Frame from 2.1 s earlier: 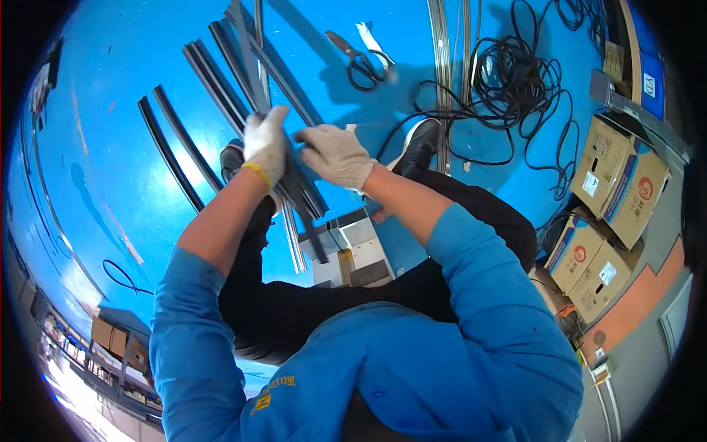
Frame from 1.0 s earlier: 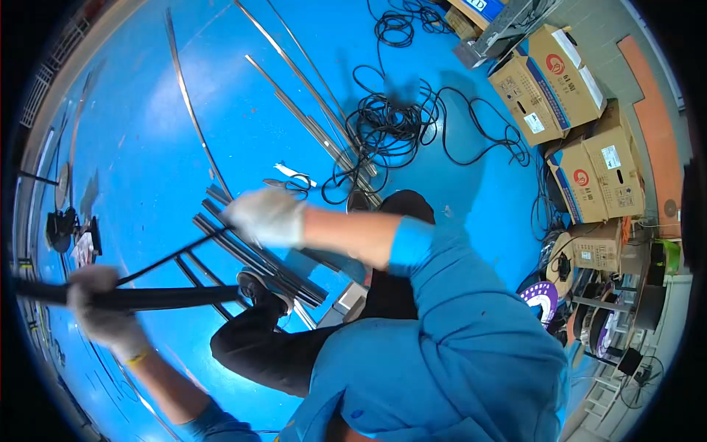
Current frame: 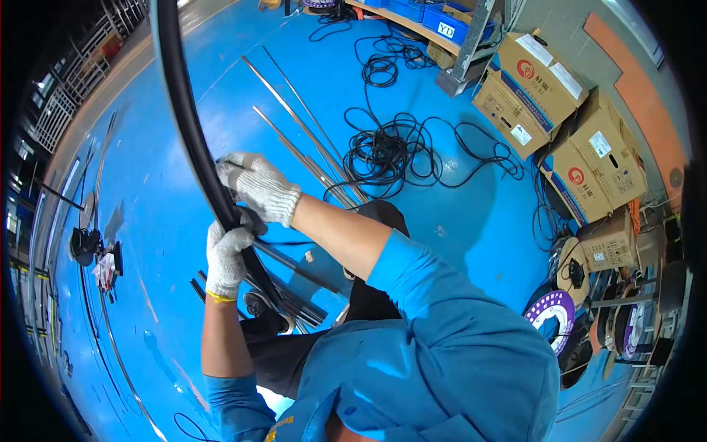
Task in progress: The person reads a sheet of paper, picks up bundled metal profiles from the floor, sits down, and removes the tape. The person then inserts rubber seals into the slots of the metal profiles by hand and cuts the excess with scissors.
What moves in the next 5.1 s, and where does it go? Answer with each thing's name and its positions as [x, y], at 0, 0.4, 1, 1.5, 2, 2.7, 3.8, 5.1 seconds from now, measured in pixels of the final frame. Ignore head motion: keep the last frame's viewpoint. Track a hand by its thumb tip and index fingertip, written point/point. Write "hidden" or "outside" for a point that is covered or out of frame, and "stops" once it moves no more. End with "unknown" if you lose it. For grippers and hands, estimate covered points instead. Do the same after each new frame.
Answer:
black metal profile: [199, 155] [164, 233] [140, 250] [159, 251] [122, 230] [148, 243] [142, 175] [133, 87]
long black rubber seal: [383, 152] [334, 184] [314, 191] [340, 164] [383, 153] [395, 153] [376, 147] [330, 185]
left hand: [244, 237]/[246, 224] [160, 214]/[173, 210] [89, 225]/[106, 216] [157, 252]/[148, 251] [155, 235]/[158, 220] [134, 227]/[143, 234] [170, 191]/[174, 198] [251, 215]/[251, 215]
right hand: [216, 171]/[211, 177] [229, 197]/[223, 202] [255, 273]/[245, 262] [258, 179]/[251, 166] [209, 234]/[210, 221] [239, 269]/[232, 256] [215, 231]/[227, 230] unknown

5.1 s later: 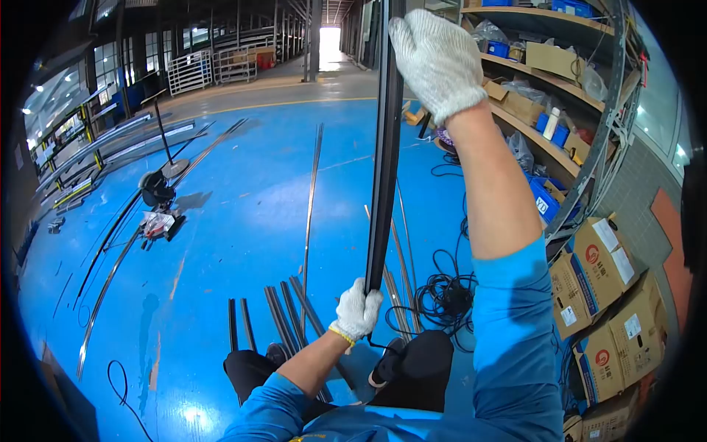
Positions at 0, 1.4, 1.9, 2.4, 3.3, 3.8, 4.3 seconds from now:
black metal profile: [384, 166] hidden [269, 296] [256, 298] [257, 296] [257, 298] [256, 313]
long black rubber seal: [447, 298] hidden [393, 267] [401, 269] [419, 270] [438, 289] [447, 296]
black-handled scissors: [350, 311] [350, 311] [350, 311] [350, 311] [354, 300] [365, 343] [366, 332]

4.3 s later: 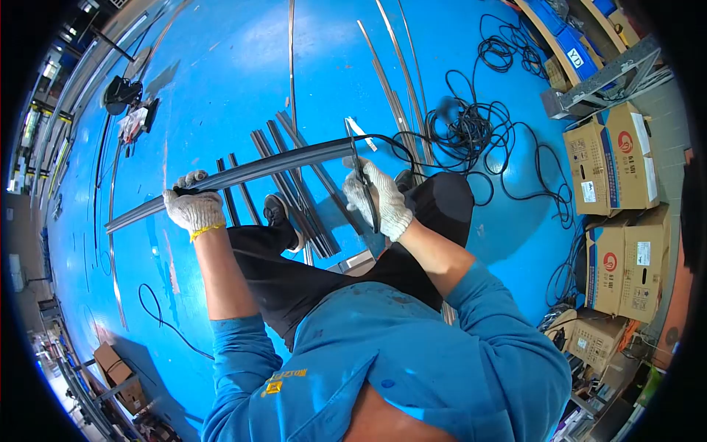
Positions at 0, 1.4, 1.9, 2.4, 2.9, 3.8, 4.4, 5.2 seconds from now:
black metal profile: [226, 178] [227, 195] stops
black metal profile: [324, 177] [317, 169] [291, 173] [186, 82] [207, 118] [187, 74] [216, 22] outside
long black rubber seal: [470, 130] [407, 110] [393, 83] [422, 88] [447, 132] [463, 123] [493, 134] [492, 334]
black-handled scissors: [361, 177] [366, 147] stops
left hand: [164, 193]/[179, 183] [304, 165]/[305, 164] [285, 153]/[288, 153] [193, 77]/[199, 87] [173, 98]/[186, 104] [204, 83]/[211, 96] [201, 60]/[228, 62] [340, 100]/[340, 96]
right hand: [368, 161]/[348, 161] [338, 155]/[348, 160] [324, 114]/[325, 114] [316, 129]/[315, 123] [329, 193]/[322, 176] [305, 170]/[312, 164] [261, 92]/[270, 80] unknown

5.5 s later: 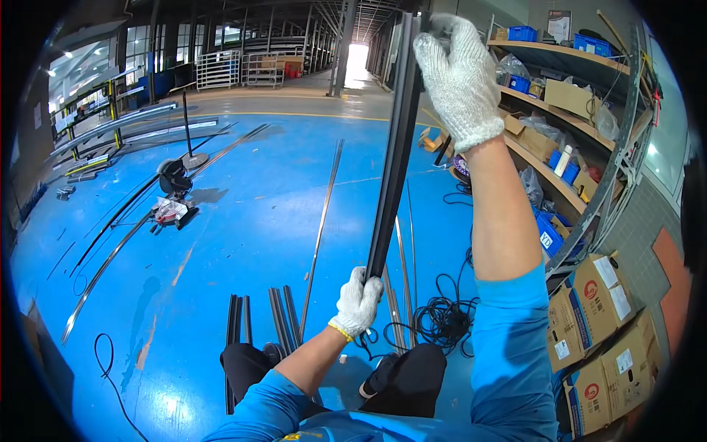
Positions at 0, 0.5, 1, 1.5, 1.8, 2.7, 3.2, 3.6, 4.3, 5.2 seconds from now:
black metal profile: [398, 155] [325, 220] [288, 254] [269, 307] [262, 306] [265, 315] [193, 275] [232, 327] stops
black metal profile: [295, 320] [295, 320] [295, 320] [295, 320] [295, 320] [295, 320] [295, 320] [295, 320] [297, 323] [284, 307]
long black rubber seal: [444, 318] [405, 300] [388, 292] [394, 288] [406, 289] [438, 312] [445, 322] [445, 322] [438, 322] [437, 313]
black-handled scissors: [363, 328] [363, 328] [363, 328] [358, 326] [362, 323] [366, 336] [359, 348] [371, 330] [372, 312] [372, 312]

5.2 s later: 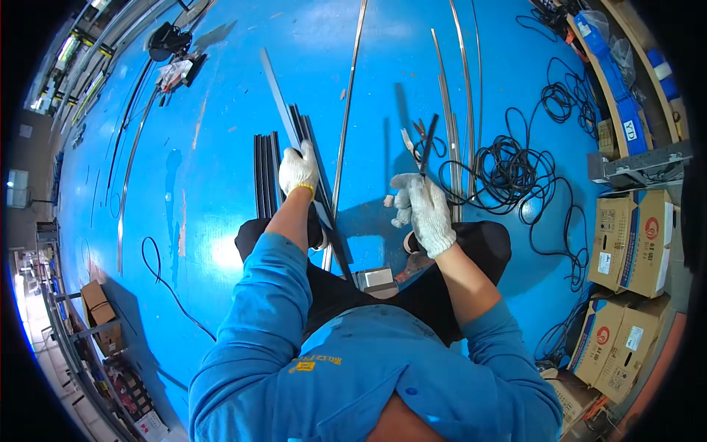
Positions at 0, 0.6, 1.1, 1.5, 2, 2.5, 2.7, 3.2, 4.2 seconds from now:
black metal profile: [300, 160] [286, 133] [323, 126] [207, 17] [246, 94] [270, 91] [278, 92] [278, 82] [321, 46]
long black rubber seal: [510, 173] [514, 183] [542, 196] [533, 199] [519, 195] [515, 193] [516, 192] [514, 188] [522, 191]
left hand: [308, 141]/[297, 158] [247, 86]/[274, 91] [303, 148]/[271, 145] [334, 139]/[326, 107] [230, 71]/[239, 82] [250, 71]/[258, 79] [261, 74]/[264, 79] [266, 74]/[269, 81] [338, 52]/[336, 66]
right hand: [405, 183]/[397, 180] [389, 205]/[381, 188] [511, 132]/[525, 125] [372, 170]/[376, 155] [358, 233]/[349, 202] [361, 230]/[353, 194] [364, 221]/[356, 191] [363, 213]/[356, 195] [382, 169]/[393, 179]

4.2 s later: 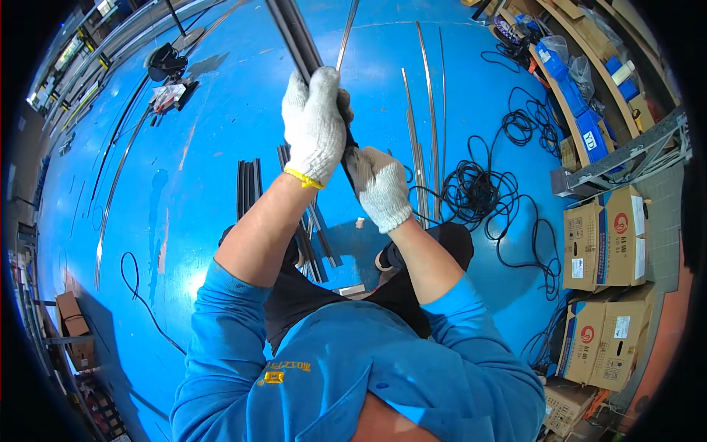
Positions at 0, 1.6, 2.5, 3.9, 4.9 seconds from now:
black metal profile: [312, 72] [405, 2] outside [281, 111] [272, 153]
long black rubber seal: [477, 193] [510, 202] [524, 233] [435, 168] [435, 133]
left hand: [327, 68]/[324, 79] [409, 56]/[404, 58] [406, 119]/[397, 120] [305, 125]/[311, 132] [248, 129]/[259, 135]

